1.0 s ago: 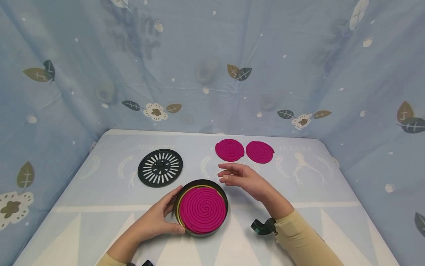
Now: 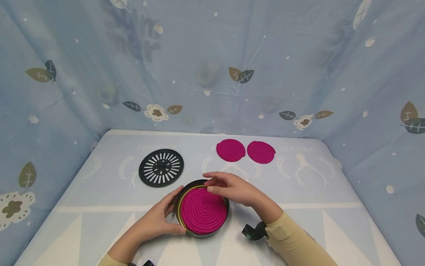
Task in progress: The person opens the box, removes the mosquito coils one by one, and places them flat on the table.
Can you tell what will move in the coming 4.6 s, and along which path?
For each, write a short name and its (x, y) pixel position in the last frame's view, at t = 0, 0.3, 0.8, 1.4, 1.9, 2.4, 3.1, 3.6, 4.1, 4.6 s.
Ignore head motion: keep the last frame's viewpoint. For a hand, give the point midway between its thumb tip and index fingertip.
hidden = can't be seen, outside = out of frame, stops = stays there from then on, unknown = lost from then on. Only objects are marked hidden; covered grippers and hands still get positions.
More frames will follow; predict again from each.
magenta spiral mosquito coil: (203, 210) (203, 210) (203, 210) (203, 210) (204, 210) (204, 209) (204, 209) (205, 203) (210, 191) (218, 184)
right hand: (203, 184) (202, 184) (202, 183) (204, 180) (206, 183) (206, 192) (206, 195) (208, 189) (215, 179) (224, 173)

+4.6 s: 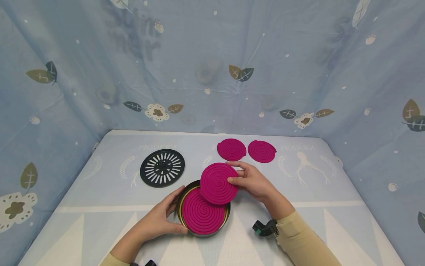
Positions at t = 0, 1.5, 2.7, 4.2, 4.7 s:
magenta spiral mosquito coil: (219, 183) (254, 164) (286, 151) (293, 153) (293, 153)
right hand: (225, 173) (262, 157) (295, 149) (303, 151) (305, 149)

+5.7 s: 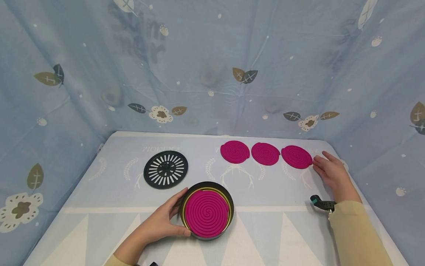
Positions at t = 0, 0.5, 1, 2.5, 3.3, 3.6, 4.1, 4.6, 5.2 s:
right hand: (318, 153) (318, 153) (303, 153) (235, 170) (216, 190) (212, 194) (207, 197) (208, 193) (210, 188)

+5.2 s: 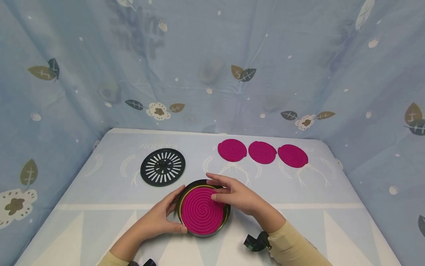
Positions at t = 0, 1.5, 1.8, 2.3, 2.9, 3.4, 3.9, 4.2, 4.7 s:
magenta spiral mosquito coil: (203, 211) (205, 208) (205, 206) (210, 196) (218, 182) (230, 174) (236, 173) (236, 175) (236, 177)
right hand: (207, 186) (215, 195) (217, 192) (222, 185) (232, 174) (243, 170) (249, 170) stops

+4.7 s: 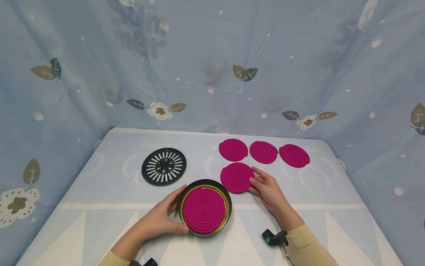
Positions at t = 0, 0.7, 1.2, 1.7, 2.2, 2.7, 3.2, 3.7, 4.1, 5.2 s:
right hand: (249, 173) (253, 176) (259, 176) (260, 176) (259, 177) (259, 176) (257, 171) (240, 172) (230, 175) (202, 194)

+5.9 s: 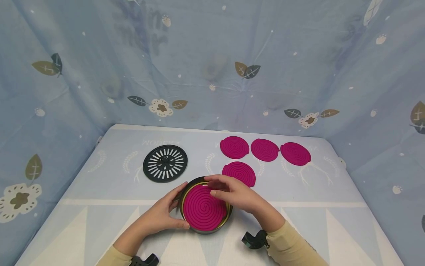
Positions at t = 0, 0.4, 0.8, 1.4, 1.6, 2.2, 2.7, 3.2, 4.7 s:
magenta spiral mosquito coil: (205, 208) (204, 208) (205, 207) (205, 207) (206, 207) (208, 204) (220, 196) (237, 190) (270, 179)
right hand: (206, 187) (210, 181) (211, 183) (214, 192) (213, 195) (218, 191) (231, 185) (250, 182) (286, 178)

